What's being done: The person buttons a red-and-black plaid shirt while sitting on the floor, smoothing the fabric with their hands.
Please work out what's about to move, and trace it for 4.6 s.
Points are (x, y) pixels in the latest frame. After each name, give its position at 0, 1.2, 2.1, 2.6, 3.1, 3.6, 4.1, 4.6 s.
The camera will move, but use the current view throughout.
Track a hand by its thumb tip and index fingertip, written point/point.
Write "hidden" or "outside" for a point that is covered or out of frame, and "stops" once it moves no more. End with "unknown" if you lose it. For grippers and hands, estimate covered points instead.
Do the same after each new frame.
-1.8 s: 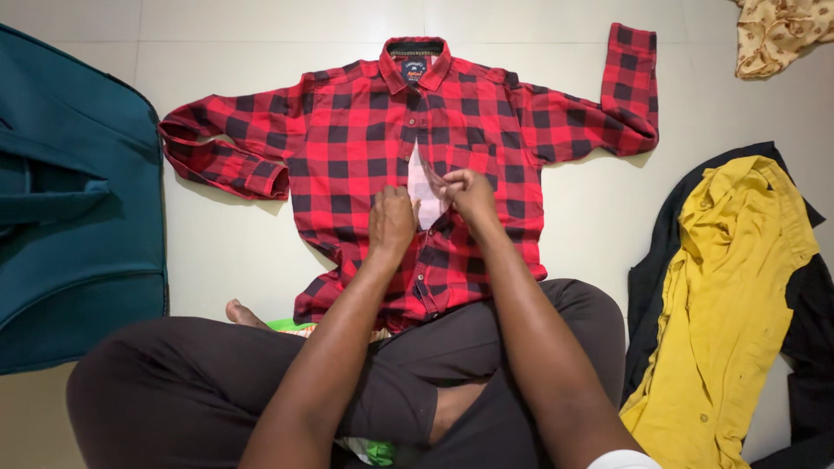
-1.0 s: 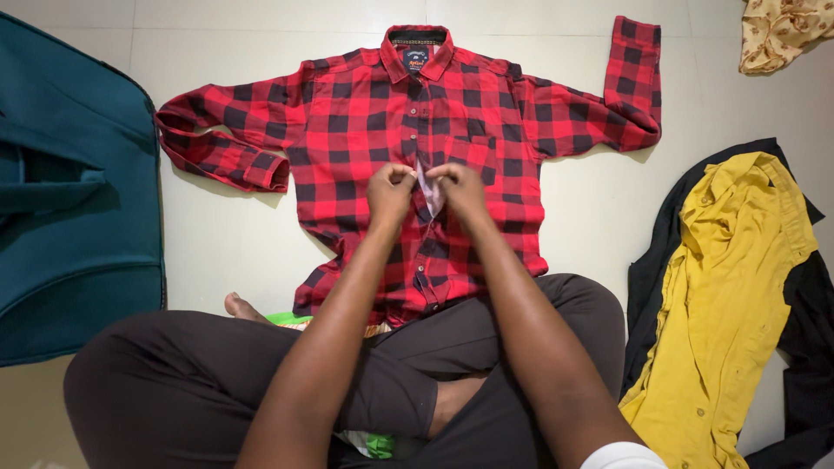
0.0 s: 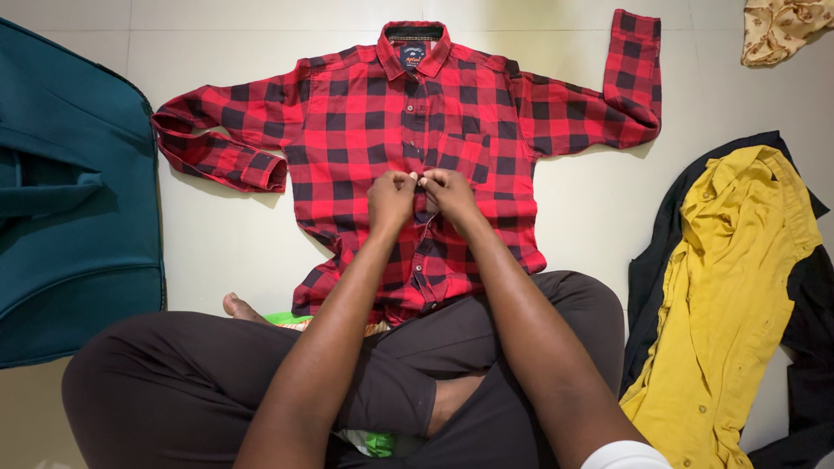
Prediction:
left hand: (411, 176)/(404, 179) (410, 183)/(403, 177) (416, 188)/(416, 183) (415, 185)/(415, 182) (413, 184)/(413, 180) (415, 181)/(414, 182) (412, 185)/(405, 175) (392, 190)/(354, 156)
right hand: (422, 179)/(419, 185) (436, 175)/(433, 173) (423, 184)/(424, 184) (423, 185)/(423, 184) (421, 187)/(420, 184) (422, 188)/(424, 186) (419, 189)/(421, 183) (446, 194)/(476, 143)

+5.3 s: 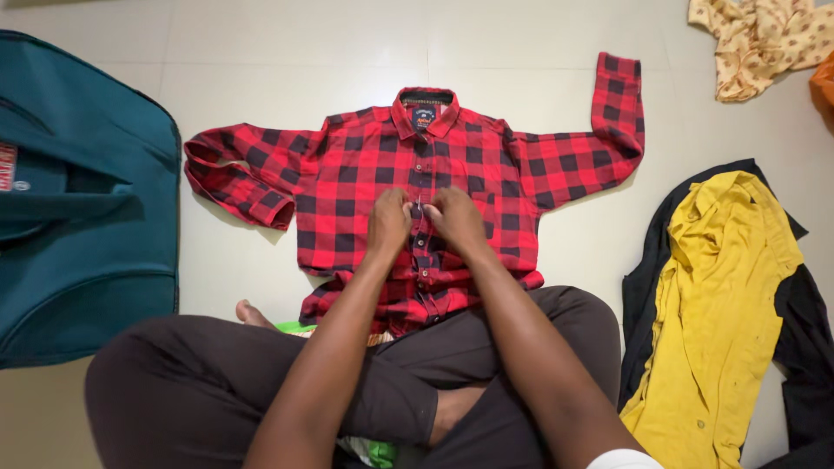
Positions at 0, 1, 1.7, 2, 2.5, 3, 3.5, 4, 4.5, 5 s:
left hand: (411, 205)/(405, 199) (416, 186)/(410, 183) (415, 188)/(408, 187) (410, 186)/(405, 186) (412, 189)/(407, 182) (416, 191)/(416, 187) stops
right hand: (427, 209)/(436, 205) (439, 194)/(431, 186) (422, 191)/(422, 192) (432, 194)/(427, 188) (429, 194)/(434, 180) (426, 194)/(434, 179) (426, 194)/(432, 182) stops

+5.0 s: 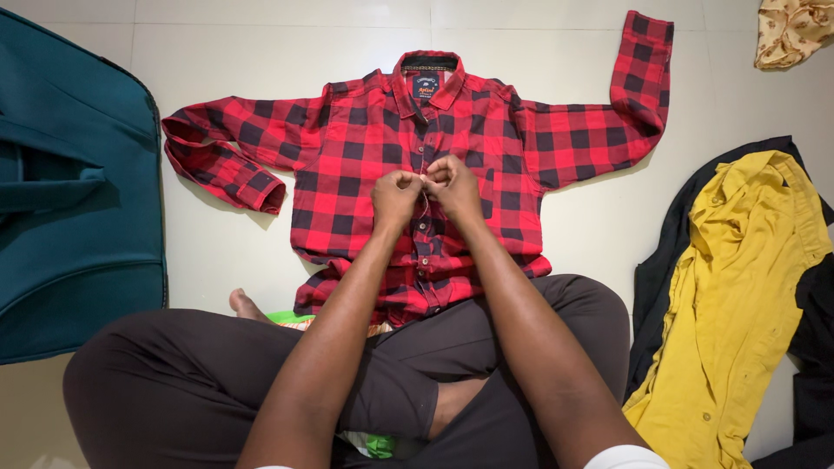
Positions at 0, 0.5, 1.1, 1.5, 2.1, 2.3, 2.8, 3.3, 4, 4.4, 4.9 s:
left hand: (417, 177)/(418, 177) (416, 179)/(413, 179) (411, 182)/(410, 179) (414, 184)/(407, 174) (410, 207)/(384, 173) (408, 180)/(399, 172) (413, 169)/(412, 163) (419, 169)/(413, 166) (413, 171)/(409, 171) (422, 178)/(418, 176) (419, 172)/(413, 170)
right hand: (425, 181)/(431, 170) (423, 186)/(430, 172) (423, 189)/(429, 178) (437, 183)/(435, 173) (432, 218)/(444, 165) (433, 185)/(444, 174) (419, 182)/(418, 157) (429, 171)/(437, 167) (440, 171)/(430, 164) (426, 171)/(428, 169) (428, 168)/(425, 165)

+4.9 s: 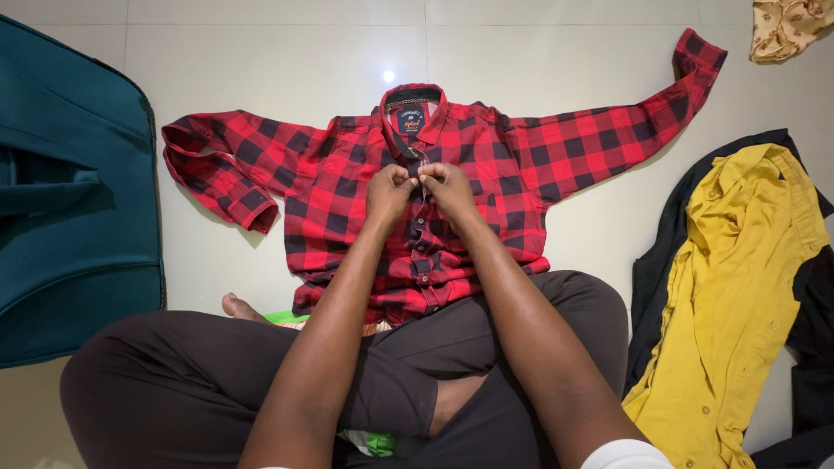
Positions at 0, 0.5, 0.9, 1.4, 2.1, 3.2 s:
left hand: (414, 181)/(409, 179) (403, 176)/(395, 168) (410, 181)/(407, 173) stops
right hand: (424, 177)/(420, 174) (424, 178)/(430, 163) (424, 178)/(432, 163) (422, 177)/(430, 164) (425, 175)/(434, 165) (418, 181)/(427, 168)

